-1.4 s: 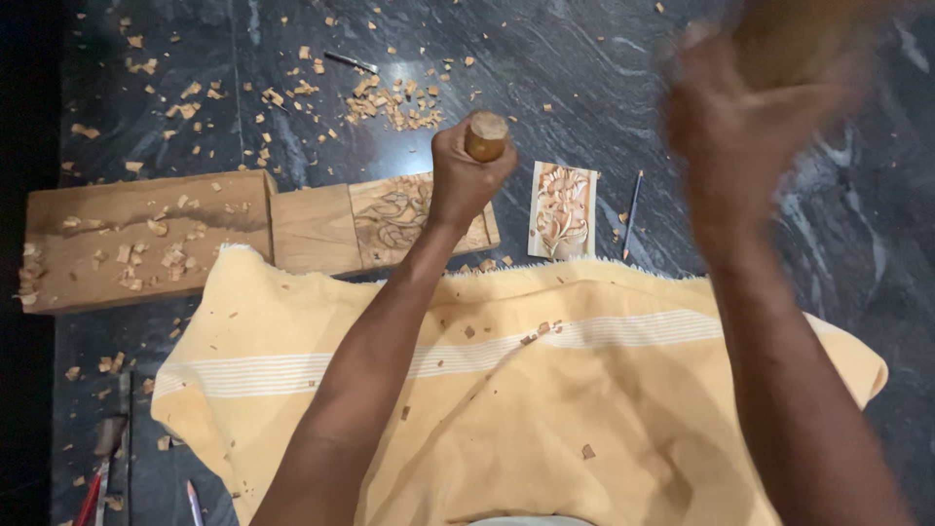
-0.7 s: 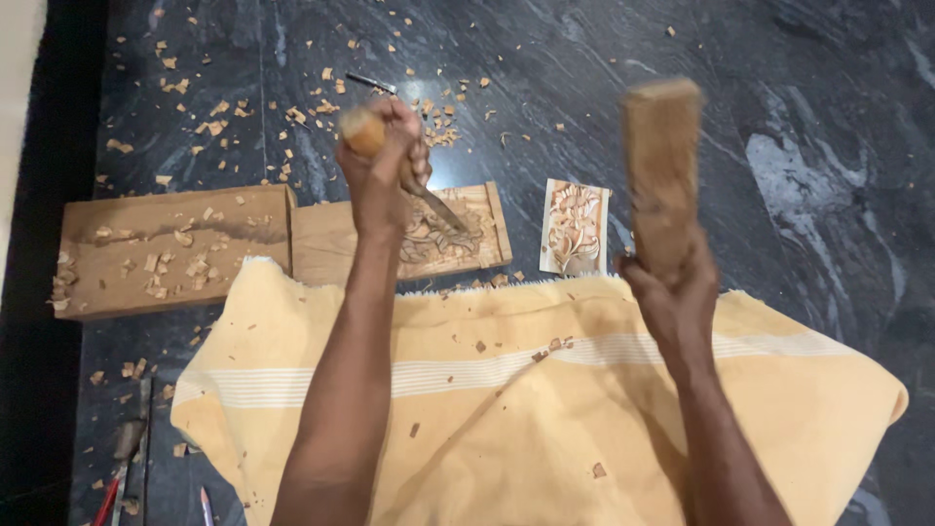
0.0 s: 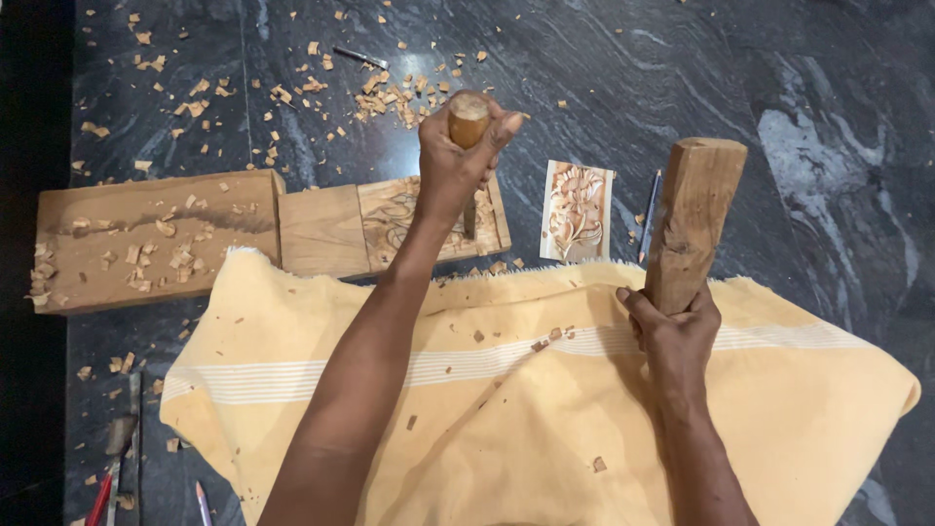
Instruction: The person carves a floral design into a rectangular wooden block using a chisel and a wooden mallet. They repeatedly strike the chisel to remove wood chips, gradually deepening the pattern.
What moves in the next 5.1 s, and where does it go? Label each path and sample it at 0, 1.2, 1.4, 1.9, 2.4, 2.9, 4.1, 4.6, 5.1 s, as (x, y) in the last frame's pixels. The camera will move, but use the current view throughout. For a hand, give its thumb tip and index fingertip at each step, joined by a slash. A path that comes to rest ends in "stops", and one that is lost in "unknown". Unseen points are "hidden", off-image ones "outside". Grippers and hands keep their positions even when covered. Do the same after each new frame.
wooden-handled chisel: (469, 161) (505, 160) (502, 160) (426, 156) (460, 164) (486, 167) (494, 171) (509, 162) (399, 182)
wooden mallet: (691, 231) (570, 79) (648, 68) (654, 235) (653, 224) (654, 224) (552, 94) (608, 68) (640, 204)
wooden block with floral carving: (392, 226) (392, 226) (392, 226) (392, 226) (392, 226) (392, 226) (392, 226) (392, 226) (408, 259)
left hand: (516, 119)/(501, 123) (538, 154)/(534, 147) (537, 155)/(533, 148) (461, 94)/(452, 100) (505, 117)/(487, 125) (544, 135)/(523, 142) (538, 149)/(532, 142) (542, 163)/(536, 153) (416, 161)/(428, 145)
right hand: (626, 289)/(656, 280) (665, 114)/(671, 115) (629, 155)/(655, 111) (618, 297)/(643, 267) (614, 288)/(636, 260) (615, 289)/(638, 259) (648, 131)/(658, 103) (647, 147)/(656, 99) (615, 271)/(643, 236)

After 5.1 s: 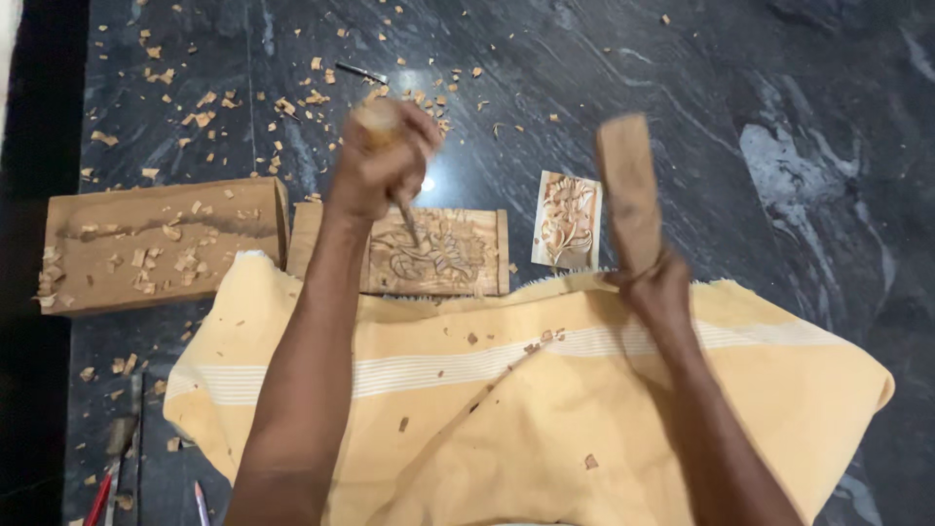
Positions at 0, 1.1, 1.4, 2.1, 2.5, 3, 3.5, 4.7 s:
wooden-handled chisel: (393, 175) (438, 147) (448, 149) (462, 149) (500, 146) (487, 156) (394, 154) (422, 162)
wooden mallet: (631, 199) (622, 207) (637, 212) (643, 208) (593, 155) (532, 90) (666, 208) (648, 204)
wooden block with floral carving: (402, 250) (388, 224) stops
left hand: (410, 155)/(421, 139) (470, 93)/(459, 104) (488, 96)/(470, 106) (505, 106)/(494, 107) (530, 137)/(528, 123) (515, 148)/(513, 130) (405, 109)/(402, 95) (448, 118)/(443, 122)
right hand: (607, 266)/(634, 231) (579, 268)/(601, 270) (587, 270)/(606, 272) (591, 268)/(613, 270) outside/(773, 2) (620, 120)/(632, 98) (607, 270)/(625, 273) (595, 268)/(617, 269)

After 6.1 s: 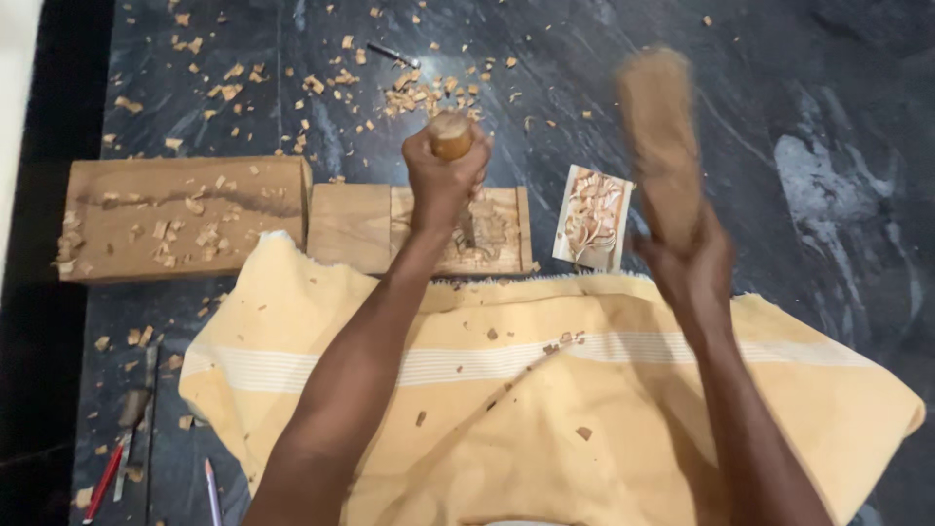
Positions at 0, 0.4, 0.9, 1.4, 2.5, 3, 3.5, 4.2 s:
wooden-handled chisel: (456, 172) (438, 178) (456, 177) (458, 179) (446, 179) (444, 203) (441, 199) (470, 175)
wooden mallet: (665, 153) (678, 255) (675, 248) (655, 250) (467, 58) (578, 75) (813, 145) hidden
left hand: (485, 135)/(479, 135) (459, 120)/(449, 121) (487, 133)/(475, 139) (489, 135)/(477, 143) (479, 161)/(469, 162) (474, 183)/(465, 176) (466, 159)/(453, 160) (499, 157)/(490, 154)
right hand: (629, 233)/(675, 186) (623, 312)/(640, 308) (618, 308)/(636, 305) (609, 308)/(624, 307) (593, 81)/(586, 82) (594, 167)/(619, 110) (678, 233)/(724, 224) (701, 148)/(729, 129)

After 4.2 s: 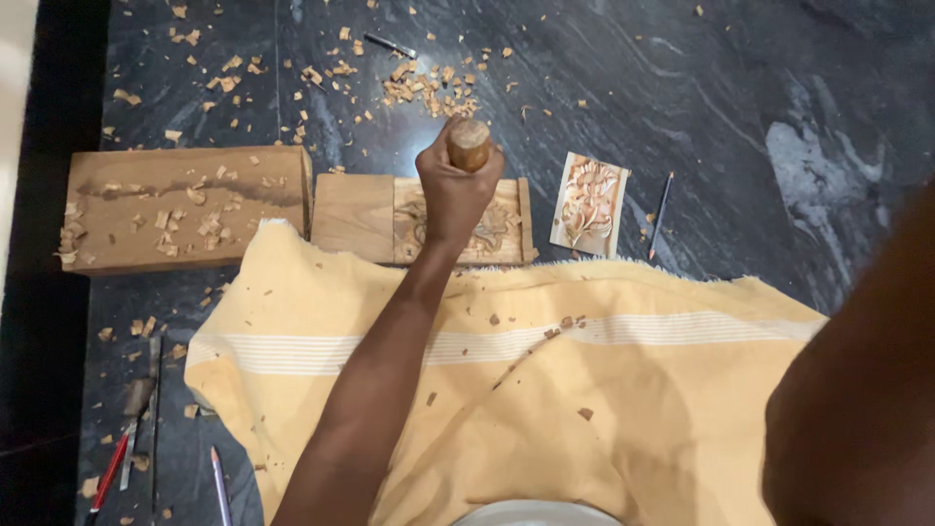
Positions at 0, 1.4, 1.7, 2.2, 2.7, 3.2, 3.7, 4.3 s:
wooden-handled chisel: (467, 161) (581, 275) (579, 266) (577, 267) (571, 260) (564, 255) (561, 250) (554, 248)
wooden mallet: hidden (852, 330) (688, 294) (745, 302) (698, 287) (667, 279) (707, 270) (657, 262)
left hand: (496, 142)/(487, 140) (630, 277)/(633, 273) (622, 273)/(628, 262) (621, 263)/(630, 254) (619, 259)/(620, 257) (608, 261)/(616, 252) (603, 249)/(611, 242) (599, 244)/(607, 235)
right hand: (694, 128)/(721, 108) (762, 363)/(780, 362) (661, 346)/(686, 334) (659, 328)/(676, 323) (653, 336)/(664, 330) (637, 331)/(653, 317) (642, 316)/(652, 315) (631, 308)/(652, 296)

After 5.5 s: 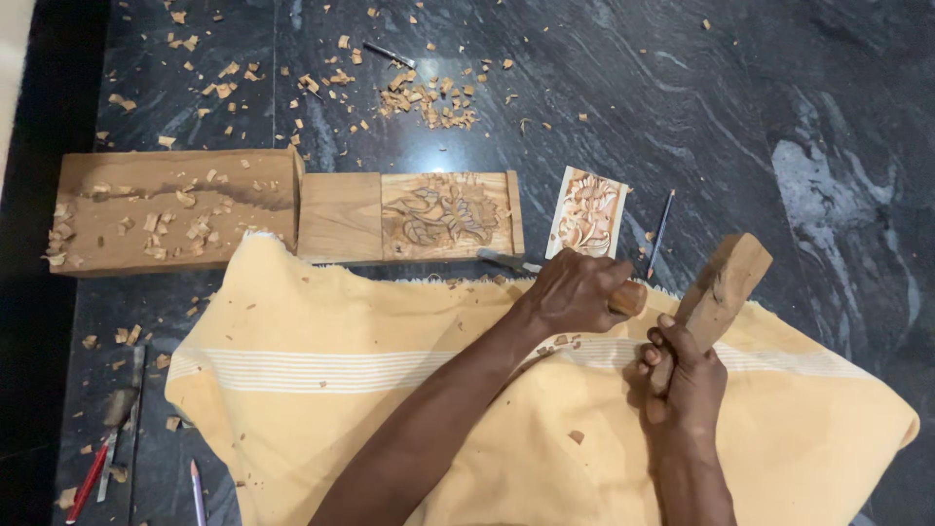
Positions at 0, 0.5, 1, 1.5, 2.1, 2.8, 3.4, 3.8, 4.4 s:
wooden-handled chisel: (567, 278) (566, 272) (568, 256) (563, 266) (559, 266) (559, 251) (525, 197) (563, 241) (565, 242)
wooden mallet: (716, 304) (719, 303) (791, 303) (713, 306) (718, 302) (670, 269) (654, 259) (807, 285) (697, 267)
left hand: (629, 307)/(614, 286) (629, 299)/(611, 280) (616, 268)/(612, 255) (611, 276)/(616, 266) (601, 272)/(611, 266) (602, 253)/(608, 242) (596, 202)/(588, 180) (614, 250)/(616, 230) (608, 248)/(615, 236)
right hand: (665, 322)/(674, 328) (667, 325)/(675, 331) (670, 340)/(707, 334) (638, 341)/(653, 343) (643, 334)/(655, 331) (631, 326)/(643, 312) (608, 310)/(617, 306) (714, 313)/(734, 323) (654, 321)/(672, 320)

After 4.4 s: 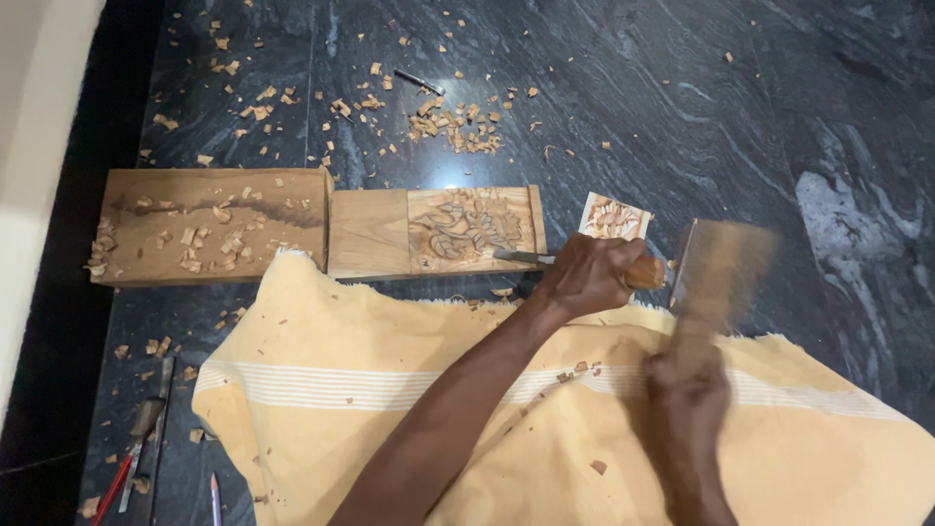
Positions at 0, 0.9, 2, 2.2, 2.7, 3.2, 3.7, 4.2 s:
wooden-handled chisel: (581, 264) (573, 251) (436, 149) (454, 170) (462, 170) (465, 170) (495, 152) (491, 168)
wooden mallet: (713, 292) (716, 286) (692, 260) (687, 262) (683, 256) (681, 255) (762, 54) (555, 80)
left hand: (624, 271)/(631, 260) (617, 252)/(624, 247) (442, 93)/(451, 105) (448, 106)/(466, 127) (456, 113)/(475, 137) (476, 111)/(482, 140) (519, 140)/(514, 140) (529, 151)/(522, 131)
right hand: (671, 345)/(688, 344) (637, 330)/(652, 322) (653, 320)/(667, 317) (644, 318)/(659, 314) (642, 317)/(658, 309) (639, 317)/(656, 309) (650, 80)/(696, 58) (615, 161)/(639, 109)

